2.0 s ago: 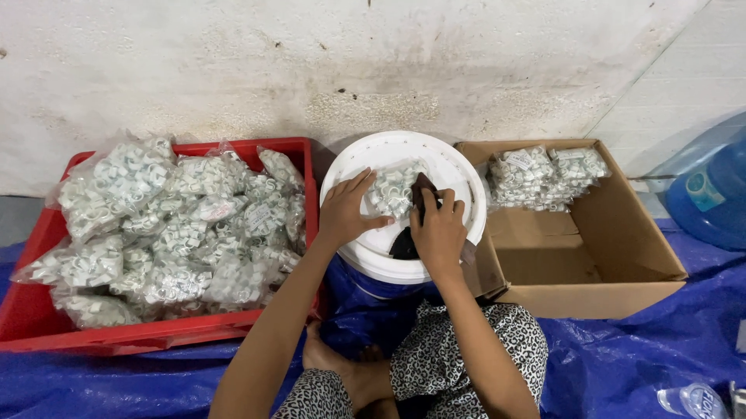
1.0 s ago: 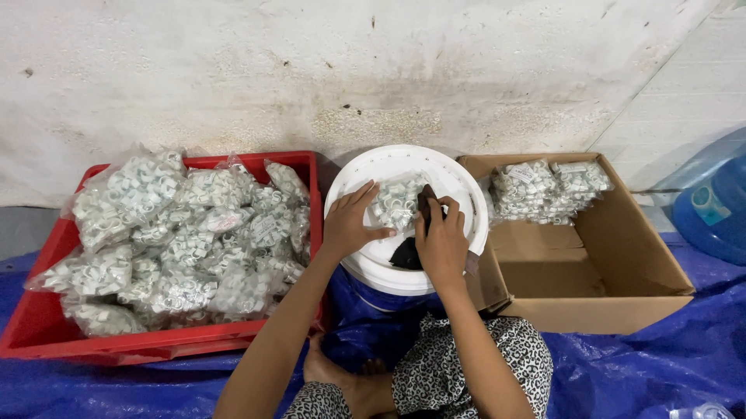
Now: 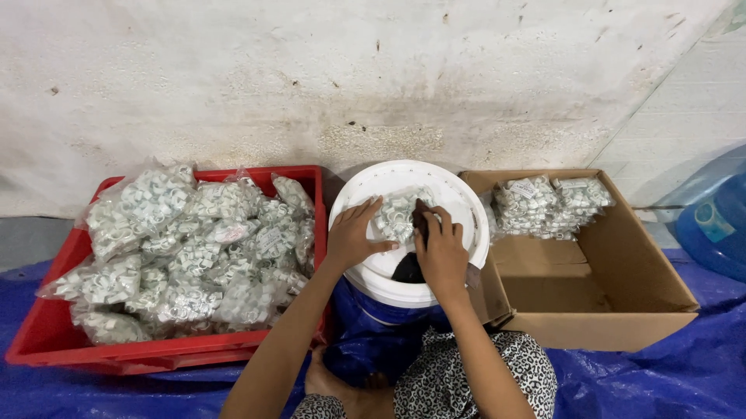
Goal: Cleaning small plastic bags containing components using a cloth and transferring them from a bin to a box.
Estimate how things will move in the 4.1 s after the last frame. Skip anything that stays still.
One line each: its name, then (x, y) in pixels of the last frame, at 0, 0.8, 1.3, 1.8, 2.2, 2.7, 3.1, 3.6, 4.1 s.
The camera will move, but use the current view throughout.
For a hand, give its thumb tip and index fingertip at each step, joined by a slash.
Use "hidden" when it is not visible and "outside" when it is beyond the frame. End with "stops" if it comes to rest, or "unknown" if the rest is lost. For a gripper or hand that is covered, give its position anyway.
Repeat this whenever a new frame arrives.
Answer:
dark cloth: (420, 239) (406, 250) (436, 243) (434, 238) (438, 240) (434, 241) (432, 239) (428, 241) (428, 245)
right hand: (420, 233)/(427, 216) (394, 247)/(386, 232) (435, 227)/(436, 212) (431, 224)/(430, 212) (441, 216)/(440, 204) (437, 219)/(438, 204) (429, 222)/(429, 208) (423, 223)/(421, 212) (414, 232)/(410, 215)

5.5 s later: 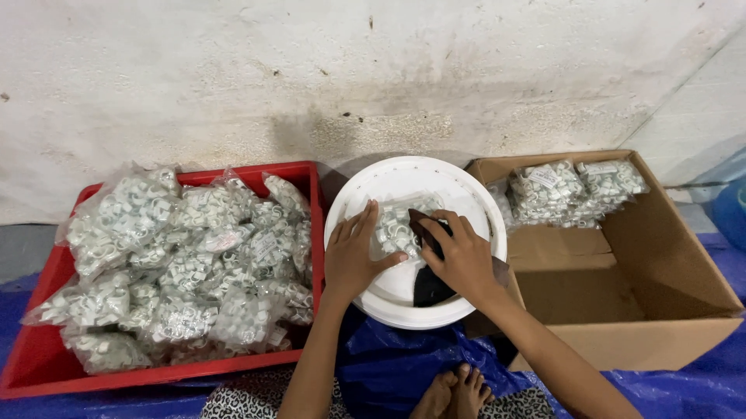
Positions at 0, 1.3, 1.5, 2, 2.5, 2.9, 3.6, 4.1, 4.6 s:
dark cloth: (434, 256) (426, 244) (428, 242) (448, 235) (448, 240) (442, 252) (431, 259) (425, 262) (450, 242)
right hand: (427, 237)/(422, 222) (412, 233)/(404, 221) (417, 234)/(409, 219) (443, 220)/(437, 201) (442, 223)/(438, 208) (438, 248)/(429, 237) (427, 262)/(417, 251) (416, 269)/(406, 257) (445, 232)/(443, 216)

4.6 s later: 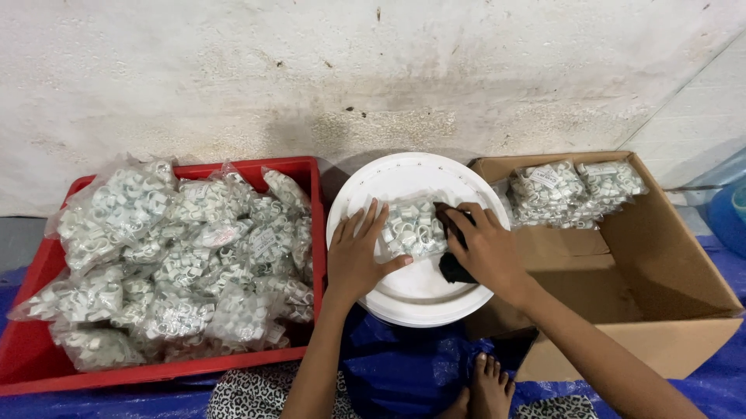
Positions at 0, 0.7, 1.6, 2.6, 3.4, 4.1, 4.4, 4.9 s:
dark cloth: (456, 240) (449, 238) (450, 234) (451, 246) (457, 250) (439, 256) (436, 259) (429, 263)
right hand: (451, 230)/(449, 213) (441, 218)/(435, 203) (443, 213)/(437, 197) (444, 242)/(439, 222) (453, 245)/(448, 226) (438, 258)/(432, 239) (436, 260)/(426, 244) (428, 271)/(417, 255)

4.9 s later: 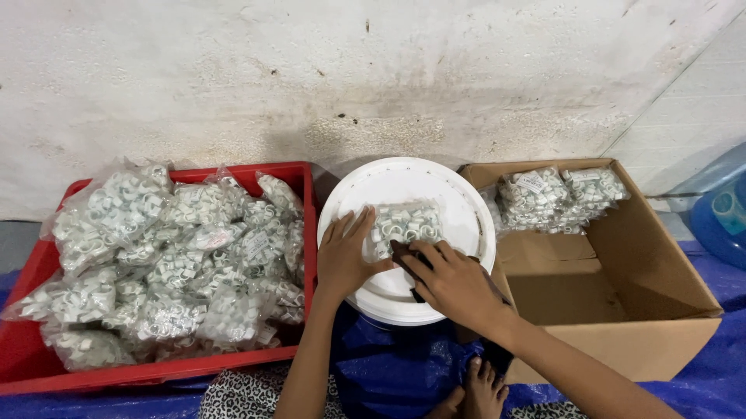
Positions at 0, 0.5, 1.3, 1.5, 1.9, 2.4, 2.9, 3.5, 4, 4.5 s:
dark cloth: (420, 265) (444, 248) (448, 251) (434, 259) (446, 247) (433, 255) (436, 253) (445, 247) (432, 254) (428, 256)
right hand: (418, 273)/(407, 257) (445, 238)/(439, 218) (446, 253)/(443, 239) (432, 263)/(425, 250) (447, 250)/(445, 231) (434, 257)/(426, 240) (435, 256)/(427, 238) (444, 248)/(438, 230) (432, 254)/(424, 237) (429, 258)/(420, 241)

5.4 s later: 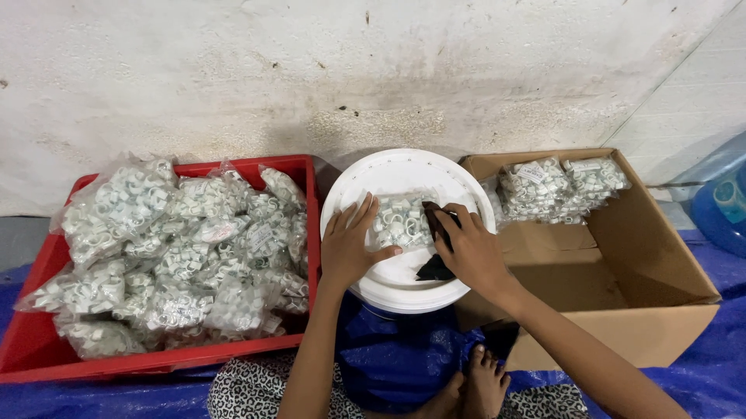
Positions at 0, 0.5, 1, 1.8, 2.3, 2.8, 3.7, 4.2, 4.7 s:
dark cloth: (441, 239) (433, 245) (431, 247) (436, 244) (430, 249) (427, 248) (433, 245) (436, 243) (425, 250)
right hand: (436, 238)/(430, 220) (439, 243)/(434, 224) (433, 251)/(422, 236) (438, 246)/(429, 229) (433, 254)/(423, 240) (430, 255)/(420, 240) (436, 249)/(429, 229) (443, 248)/(433, 224) (430, 252)/(416, 236)

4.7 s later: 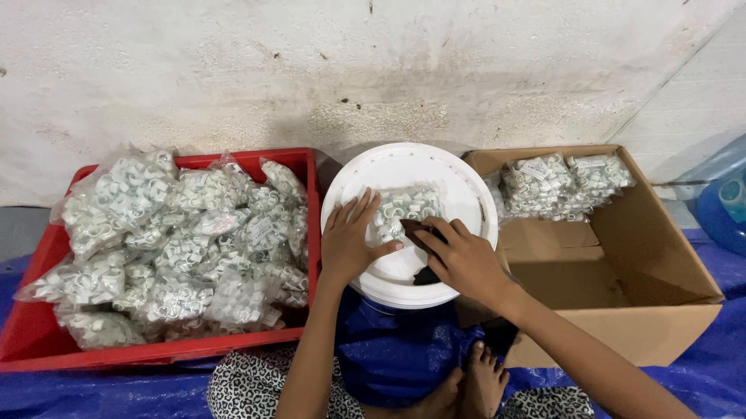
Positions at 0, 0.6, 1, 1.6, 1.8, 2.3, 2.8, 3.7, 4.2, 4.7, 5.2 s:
dark cloth: (428, 247) (427, 243) (435, 238) (439, 235) (434, 241) (442, 236) (445, 234) (422, 252) (416, 243) (413, 246) (420, 245)
right hand: (432, 249)/(419, 233) (429, 245)/(420, 227) (436, 238)/(430, 219) (441, 234)/(437, 212) (436, 247)/(428, 225) (442, 236)/(440, 213) (444, 230)/(442, 209) (422, 262)/(409, 245) (416, 248)/(407, 229) (418, 246)/(405, 231) (425, 251)/(415, 231)

